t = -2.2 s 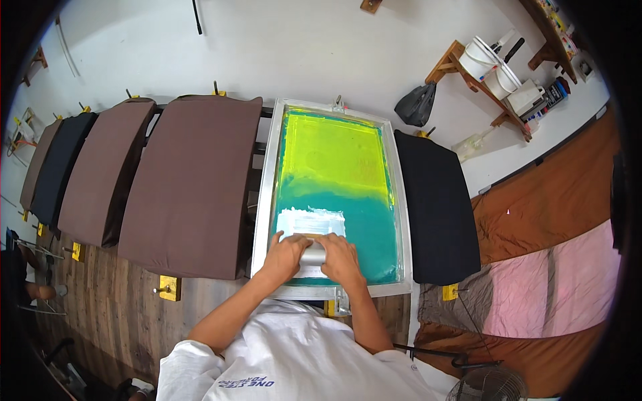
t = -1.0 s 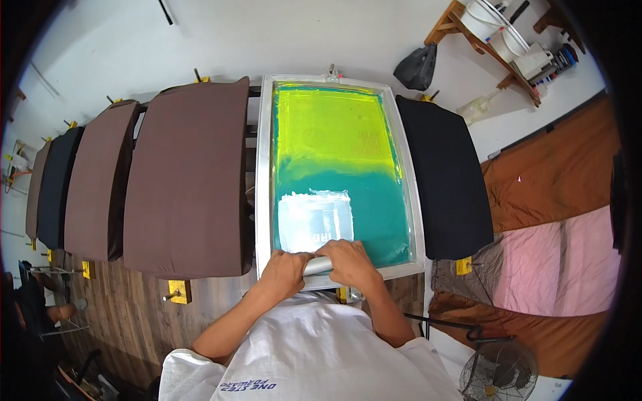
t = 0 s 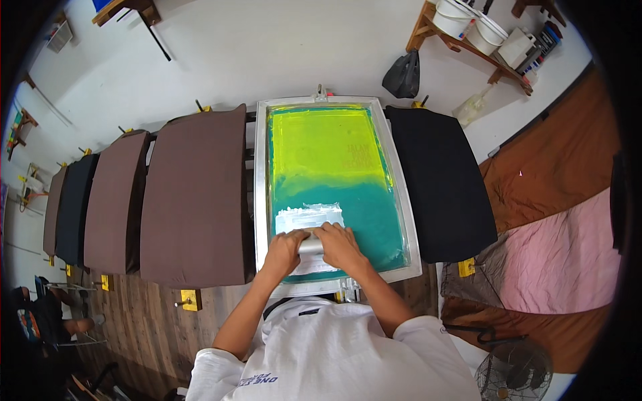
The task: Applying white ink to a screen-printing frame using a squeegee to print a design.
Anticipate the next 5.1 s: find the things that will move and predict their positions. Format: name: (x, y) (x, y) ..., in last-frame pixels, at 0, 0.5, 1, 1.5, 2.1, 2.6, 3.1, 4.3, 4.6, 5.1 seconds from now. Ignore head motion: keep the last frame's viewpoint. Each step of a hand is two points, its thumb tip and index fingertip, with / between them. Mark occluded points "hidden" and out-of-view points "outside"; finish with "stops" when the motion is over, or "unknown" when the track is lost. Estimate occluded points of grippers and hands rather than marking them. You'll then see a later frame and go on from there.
squeegee with metal handle: (311, 243) (312, 242) (315, 276) (326, 230) (313, 234) (315, 265) (307, 236) (318, 272) (323, 253) (315, 252)
left hand: (294, 250)/(307, 236) (294, 251)/(307, 234) (295, 287)/(309, 266) (311, 236)/(319, 227) (295, 241)/(309, 230) (295, 276)/(310, 256) (289, 245)/(304, 229) (306, 284)/(316, 266) (306, 260)/(317, 243) (301, 264)/(313, 242)
right hand: (329, 247)/(317, 236) (330, 245)/(316, 235) (332, 278)/(319, 264) (342, 234)/(332, 225) (329, 238)/(318, 229) (333, 270)/(319, 257) (322, 242)/(315, 230) (339, 286)/(325, 265) (341, 258)/(326, 242) (334, 261)/(320, 243)

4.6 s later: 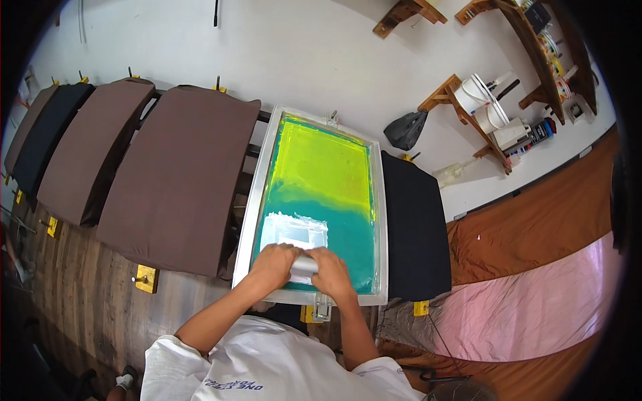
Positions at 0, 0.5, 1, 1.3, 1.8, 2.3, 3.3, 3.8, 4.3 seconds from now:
squeegee with metal handle: (303, 264) (295, 261) (295, 266) (295, 272) (294, 251) (294, 264) (297, 282) (298, 276) (294, 276)
left hand: (285, 267)/(300, 252) (277, 270)/(296, 251) (275, 278)/(296, 258) (272, 286)/(295, 266) (275, 256)/(293, 243) (275, 269)/(292, 257) (298, 300)/(292, 277) (306, 295)/(291, 271) (300, 296)/(289, 270)
right hand: (318, 272)/(307, 254) (309, 274)/(301, 254) (308, 281)/(299, 261) (306, 285)/(299, 267) (310, 258)/(299, 243) (307, 272)/(301, 259) (322, 320)/(316, 325) (322, 317)/(311, 322) (316, 307)/(308, 313)

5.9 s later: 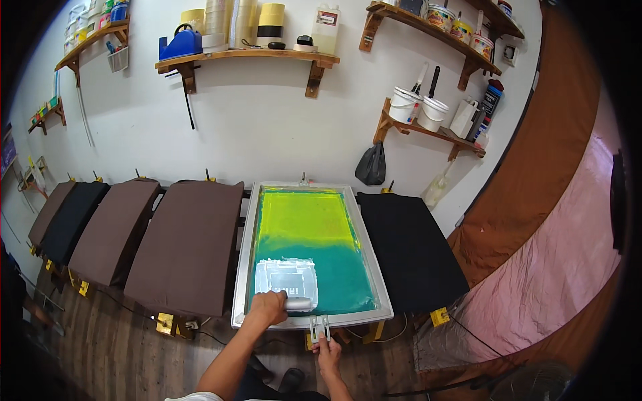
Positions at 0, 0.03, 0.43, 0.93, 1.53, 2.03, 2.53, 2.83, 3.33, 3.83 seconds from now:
squeegee with metal handle: (287, 303) (287, 303) (287, 305) (286, 303) (288, 304) (289, 306) (294, 310) (295, 310) (293, 316) (287, 298)
left hand: (282, 313)/(279, 302) (281, 313)/(279, 302) (282, 314)/(280, 302) (280, 310)/(280, 301) (282, 313)/(281, 302) (281, 314)/(282, 303) (287, 317)/(287, 309) (287, 318)/(287, 310) (282, 322)/(289, 314) (274, 300)/(286, 289)
right hand: (321, 333)/(314, 341) (321, 333)/(314, 341) (321, 335)/(315, 341) (321, 335)/(314, 345) (322, 339)/(316, 349) (323, 338)/(317, 349) (332, 347)/(321, 354) (323, 338)/(334, 337) (303, 321)/(296, 313) (298, 301)/(293, 291)

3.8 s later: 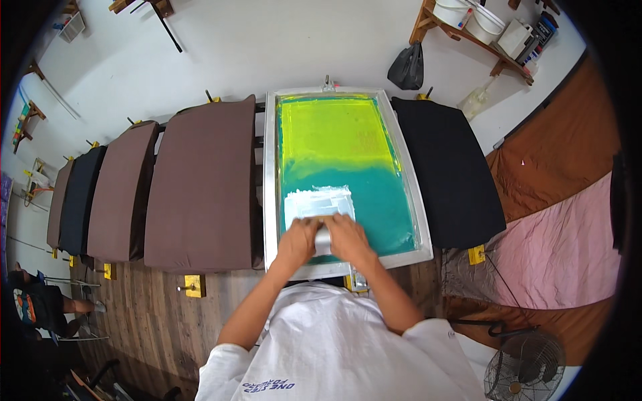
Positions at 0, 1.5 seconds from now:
squeegee with metal handle: (322, 236) (323, 249)
left hand: (307, 239)/(320, 224) (310, 260)/(319, 242)
right hand: (335, 238)/(329, 226) (338, 259)/(328, 242)

